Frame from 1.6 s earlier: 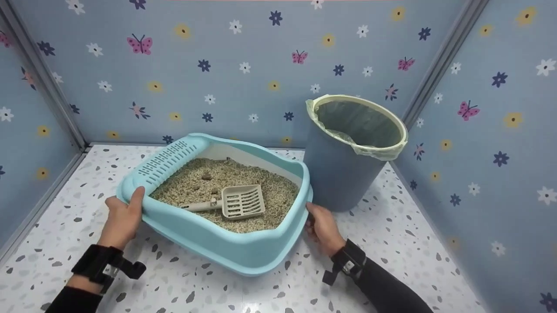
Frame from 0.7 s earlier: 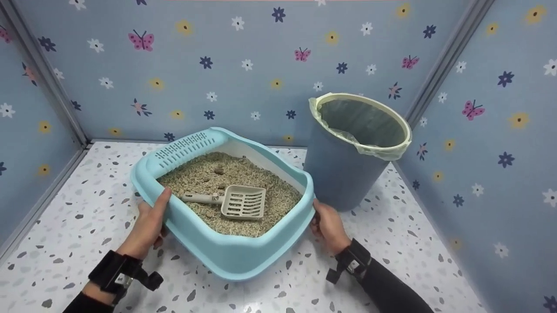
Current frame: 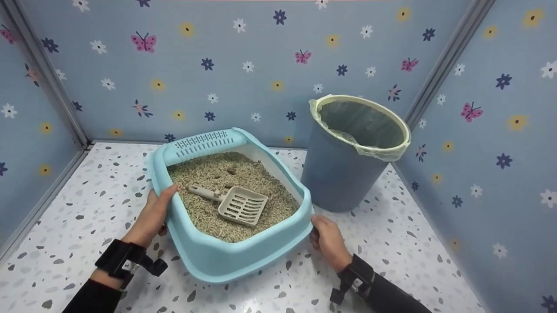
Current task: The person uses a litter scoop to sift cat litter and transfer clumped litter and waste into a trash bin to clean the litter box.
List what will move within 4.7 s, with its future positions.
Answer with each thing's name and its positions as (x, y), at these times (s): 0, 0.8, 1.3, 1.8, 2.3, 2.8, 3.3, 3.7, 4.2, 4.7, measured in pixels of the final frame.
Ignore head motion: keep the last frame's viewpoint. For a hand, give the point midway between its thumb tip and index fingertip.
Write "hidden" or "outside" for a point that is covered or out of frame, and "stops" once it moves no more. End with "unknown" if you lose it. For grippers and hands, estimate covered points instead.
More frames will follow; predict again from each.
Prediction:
light blue litter box: (231, 203) (235, 205) (238, 205) (237, 206) (240, 212) stops
beige slotted litter scoop: (238, 204) (238, 204) (238, 204) (238, 204) (238, 204) (238, 204) (238, 204) (245, 215) (244, 217) (223, 191)
left hand: (165, 181) (172, 187) (171, 187) (173, 188) (176, 193) (182, 187) stops
right hand: (306, 216) (297, 207) (296, 204) (295, 202) (299, 212) (303, 190) (239, 178) (225, 195) (237, 190) (248, 168)

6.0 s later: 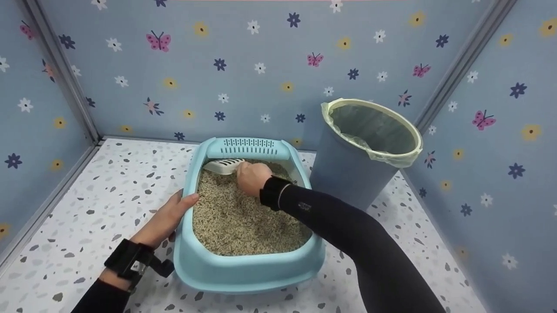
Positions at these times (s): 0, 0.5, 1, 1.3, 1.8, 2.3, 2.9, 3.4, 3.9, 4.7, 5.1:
beige slotted litter scoop: (225, 166) (231, 184) (231, 172) (239, 167) (260, 182) (258, 169) (270, 175) (286, 183) (283, 184) (295, 194) (288, 199)
right hand: (239, 170) (249, 189) (247, 172) (255, 172) (278, 183) (275, 173) (279, 171) (290, 167) (279, 169) (283, 161) (282, 167)

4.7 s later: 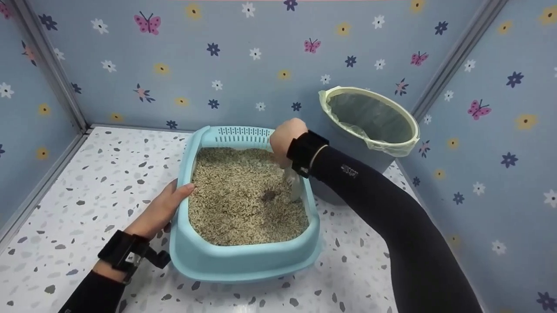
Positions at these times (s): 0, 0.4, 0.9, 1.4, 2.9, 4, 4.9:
beige slotted litter scoop: (292, 183) (285, 189) (270, 186) (257, 190) (228, 196) (213, 186) (212, 186)
brown waste clump: (269, 196) (269, 196) (255, 190) (247, 194) hidden hidden hidden
right hand: (280, 150) (279, 156) (273, 159) (262, 167) (237, 179) (234, 174) (234, 175)

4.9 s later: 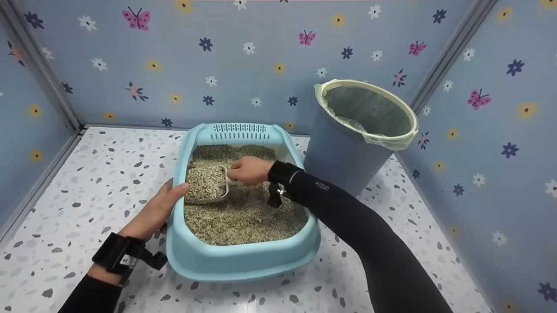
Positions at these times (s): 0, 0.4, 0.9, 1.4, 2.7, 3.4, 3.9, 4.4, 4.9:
beige slotted litter scoop: (208, 184) (208, 182) (208, 184) (208, 182) (208, 183) (210, 186) (212, 183) (223, 162) (230, 148)
brown waste clump: hidden hidden (220, 191) (219, 189) (221, 191) (222, 195) (226, 192) (233, 171) (240, 158)
right hand: (231, 172) (232, 170) (231, 172) (232, 172) (232, 176) (232, 179) (237, 177) (249, 164) (253, 159)

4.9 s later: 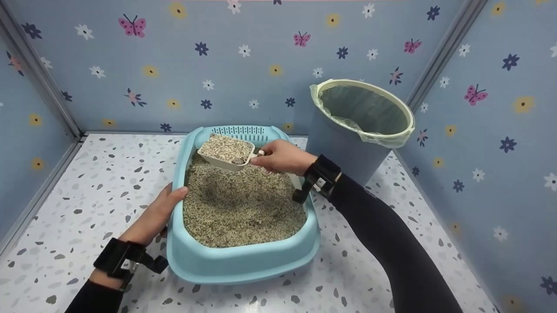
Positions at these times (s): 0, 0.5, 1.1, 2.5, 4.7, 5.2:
beige slotted litter scoop: (228, 151) (248, 153) (249, 159) (255, 172) (263, 176) (265, 177)
brown waste clump: (238, 161) (261, 163) (264, 167) (274, 180) (272, 182) (270, 184)
right hand: (251, 161) (271, 160) (275, 163) (280, 169) (285, 173) unknown

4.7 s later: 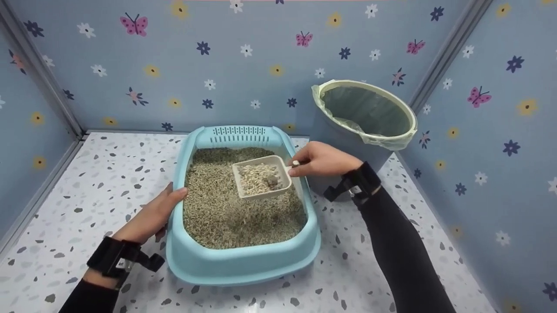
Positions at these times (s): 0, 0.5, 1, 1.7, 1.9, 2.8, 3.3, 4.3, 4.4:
beige slotted litter scoop: (263, 177) (265, 178) (268, 179) (255, 184) (274, 180) (264, 180) (303, 128) (357, 99) (354, 101)
brown waste clump: (272, 183) (270, 184) (268, 186) (256, 192) (274, 188) (265, 187) (301, 134) hidden hidden

